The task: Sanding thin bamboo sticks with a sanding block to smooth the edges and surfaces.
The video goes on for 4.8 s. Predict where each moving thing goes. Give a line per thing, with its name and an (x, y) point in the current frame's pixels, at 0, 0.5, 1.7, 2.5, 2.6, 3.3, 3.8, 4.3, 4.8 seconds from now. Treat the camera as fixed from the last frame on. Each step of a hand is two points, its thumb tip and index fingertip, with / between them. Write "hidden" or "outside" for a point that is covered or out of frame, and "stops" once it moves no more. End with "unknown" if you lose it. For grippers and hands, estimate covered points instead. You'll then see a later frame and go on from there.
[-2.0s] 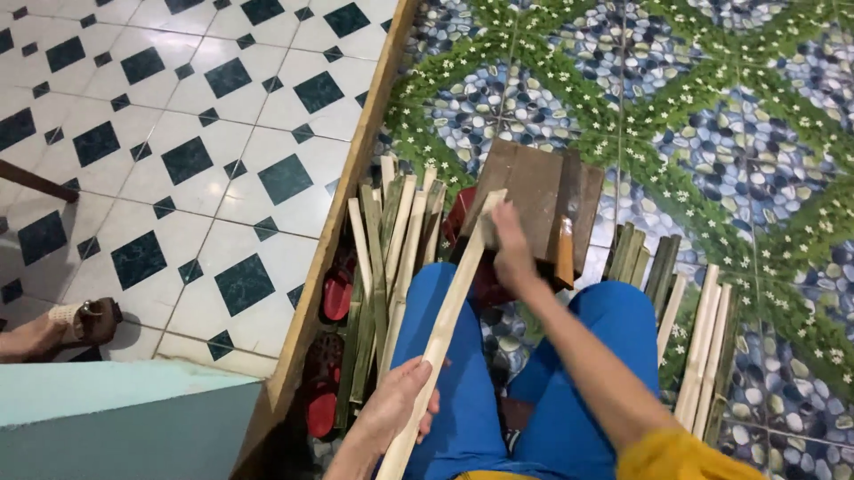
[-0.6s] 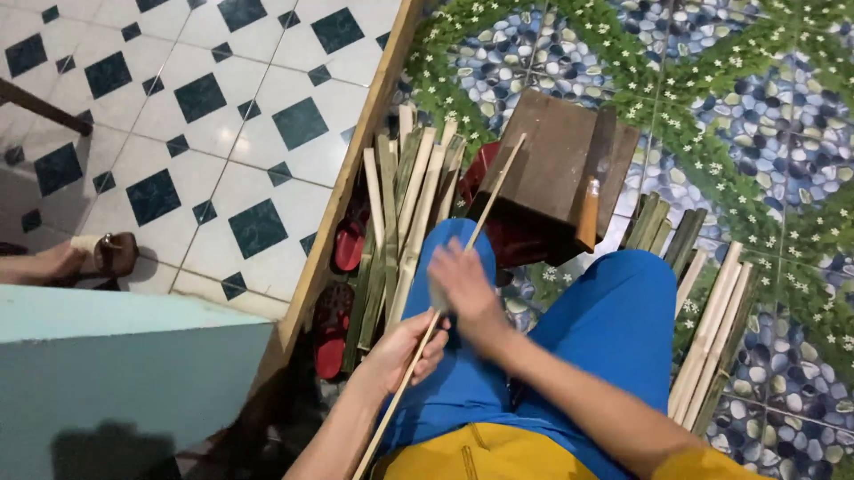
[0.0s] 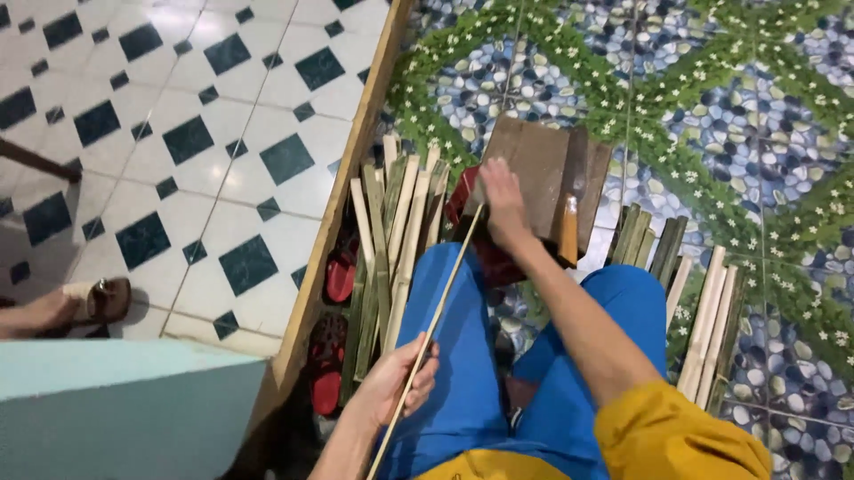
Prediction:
flat bamboo strip, green on one side: (426, 343) (435, 319) (479, 252) (480, 237) (479, 241) (445, 333) (444, 324) (453, 310) (453, 308)
small grey sanding pad: (478, 195) (432, 307) (473, 255) (437, 361) (461, 293) (459, 296) (465, 265) (475, 205) (467, 213)
left hand: (425, 333)/(437, 353) (426, 330)/(440, 349) (439, 331)/(447, 357) (438, 330)/(439, 353) (439, 327)/(441, 349) (440, 350)/(457, 366) (447, 365)/(453, 348) (443, 347)/(456, 379) (444, 346)/(461, 349)
right hand: (503, 201)/(479, 166) (448, 300)/(428, 284) (482, 262)/(463, 248) (453, 350)/(429, 328) (466, 299)/(453, 275) (462, 278)/(455, 286) (470, 249)/(457, 241) (495, 198)/(480, 174) (485, 223)/(478, 179)

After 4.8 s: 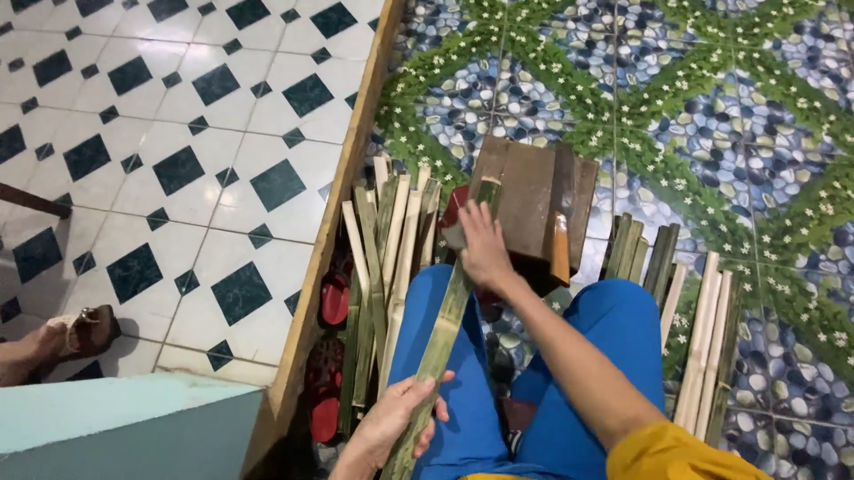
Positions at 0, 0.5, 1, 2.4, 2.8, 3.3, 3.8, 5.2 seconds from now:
flat bamboo strip, green on one side: (443, 336) (437, 346) (432, 366) stops
small grey sanding pad: (455, 236) (462, 277) (447, 305) (454, 273) (468, 217) (449, 280) (450, 296) (434, 320)
left hand: (435, 376)/(454, 377) (437, 375)/(454, 374) (436, 381)/(450, 379) (438, 378)/(452, 384) (440, 381)/(452, 378) (440, 382)/(448, 387) (441, 376)/(448, 413) (444, 386)/(440, 407)
right hand: (473, 245)/(463, 202) (479, 275)/(473, 267) (455, 307)/(446, 300) (472, 277)/(455, 262) (480, 230)/(473, 210) (467, 291)/(453, 267) (456, 305)/(446, 288) (452, 329)/(435, 305)

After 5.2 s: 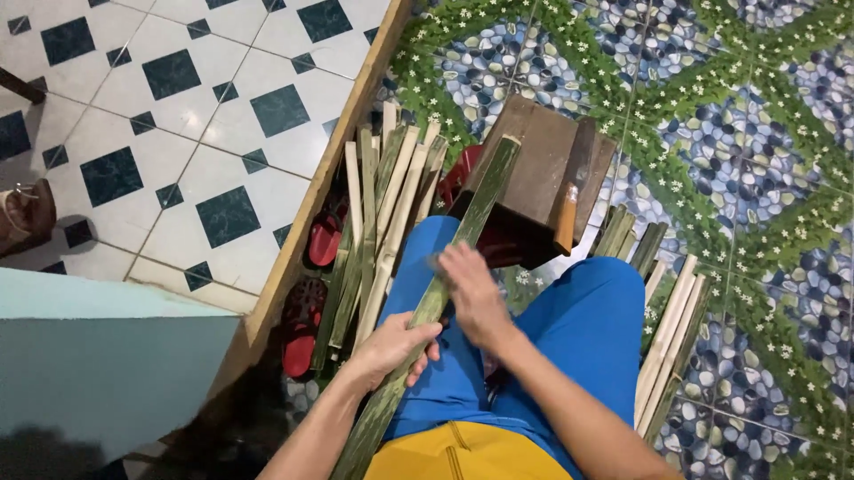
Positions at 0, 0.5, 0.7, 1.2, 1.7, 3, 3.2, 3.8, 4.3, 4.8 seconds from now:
flat bamboo strip, green on one side: (430, 307) (453, 275) (470, 269) (463, 271) (461, 274) (464, 270) (463, 273) (469, 265) stops
small grey sanding pad: (438, 265) (447, 266) (484, 204) (431, 328) (404, 362) (440, 293) (474, 223) (448, 284) (462, 258) (485, 210)
left hand: (443, 326)/(435, 345) (461, 297)/(459, 302) (472, 303)/(471, 305) (405, 306)/(451, 327) (367, 314)/(438, 325) (365, 304)/(445, 309) (370, 306)/(449, 313) (384, 305)/(449, 315) (429, 329)/(443, 321) (436, 332)/(439, 322)
right hand: (453, 278)/(441, 250) (457, 276)/(447, 255) (478, 212)/(474, 192) (455, 331)/(431, 306) (410, 379)/(405, 336) (477, 306)/(442, 283) (491, 249)/(477, 219) (466, 286)/(452, 255) (490, 261)/(466, 234) (485, 231)/(479, 211)

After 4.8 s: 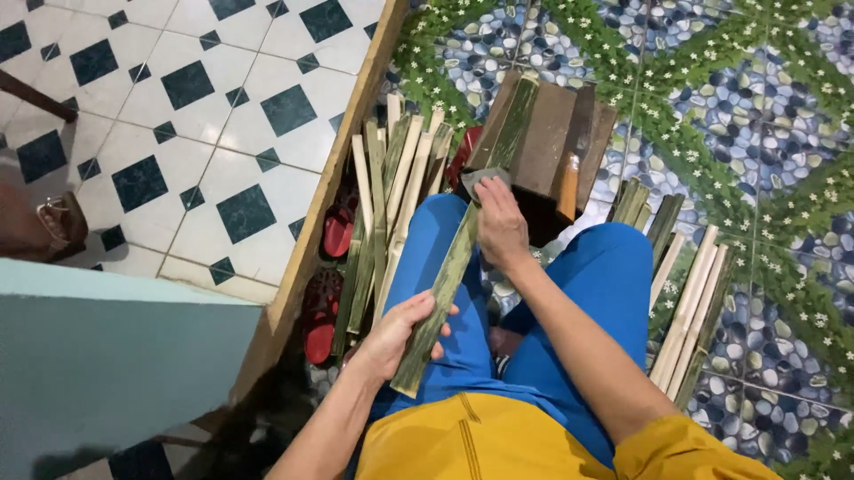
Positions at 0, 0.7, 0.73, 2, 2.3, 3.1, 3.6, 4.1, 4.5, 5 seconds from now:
small grey sanding pad: (482, 183) (476, 169) (476, 157) (499, 142) (461, 242) (401, 344) (407, 350) (476, 262) (410, 364) (430, 339)
left hand: (437, 299)/(442, 292) (439, 294)/(460, 309) (439, 293)/(460, 308) (429, 296)/(452, 299) (434, 294)/(433, 312) (424, 282)/(440, 285) (434, 281)/(444, 284) (427, 283)/(454, 304) (379, 303)/(428, 323) (370, 305)/(426, 323)
right hand: (483, 203)/(477, 184) (478, 169)/(477, 147) (479, 160)/(479, 138) (500, 137)/(507, 109) (461, 251)/(463, 213) (400, 374)/(386, 331) (410, 374)/(387, 332) (470, 267)/(461, 239) (418, 368)/(397, 344) (425, 343)/(418, 326)

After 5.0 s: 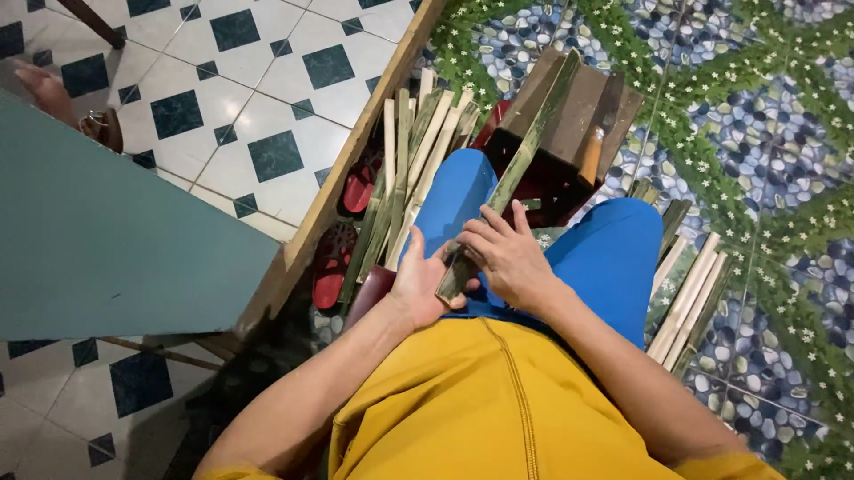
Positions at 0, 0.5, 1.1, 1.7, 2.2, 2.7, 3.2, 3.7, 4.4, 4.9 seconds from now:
small grey sanding pad: (462, 256) (456, 266) (496, 199) (513, 158) (520, 141) (555, 90) (534, 114) (557, 98) stops
left hand: (407, 224)/(457, 247) (411, 221)/(456, 241) (411, 221)/(456, 242) (462, 274)/(460, 241) (478, 249)/(474, 219) (457, 254)/(443, 236) (448, 259)/(440, 247) (442, 246)/(450, 217) (448, 255)/(436, 225) (449, 262)/(433, 252)
right hand: (458, 258)/(452, 244) (465, 273)/(447, 266) (508, 213)/(484, 188) (515, 167)/(508, 153) (528, 149)/(509, 138) (559, 93)/(543, 88) (536, 131)/(540, 104) (570, 99)/(553, 81) (568, 91)/(575, 85) (561, 96)/(555, 104)

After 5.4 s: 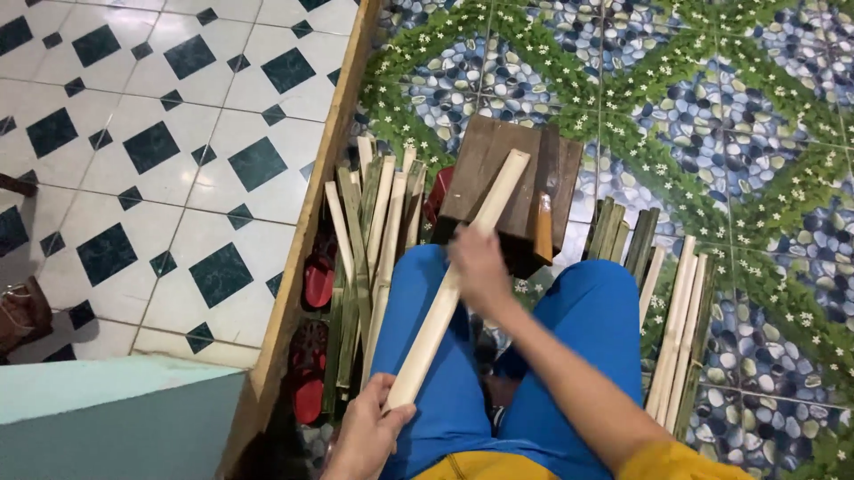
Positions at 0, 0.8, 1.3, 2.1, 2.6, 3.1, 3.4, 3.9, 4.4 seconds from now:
flat bamboo strip, green on one side: (454, 280) (454, 308) (460, 306) (461, 302) (463, 299) (460, 299) (463, 294) (466, 297) (462, 307)
small grey sanding pad: (456, 248) (437, 306) (429, 385) (420, 431) (412, 425) (401, 416) (425, 361) (458, 284) (439, 330)
left hand: (412, 403)/(402, 394) (415, 378)/(436, 375) (381, 352)/(433, 367) (361, 351)/(436, 360) (360, 356)/(430, 357) (355, 355)/(420, 369) (355, 354)/(431, 357) (357, 353)/(436, 357) (373, 357)/(434, 373)
right hand: (456, 253)/(447, 249) (440, 319)/(427, 303) (432, 384)/(425, 361) (419, 429)/(414, 428) (419, 421)/(394, 410) (406, 422)/(387, 402) (411, 432)/(391, 406) (456, 292)/(449, 283) (455, 329)/(437, 320)

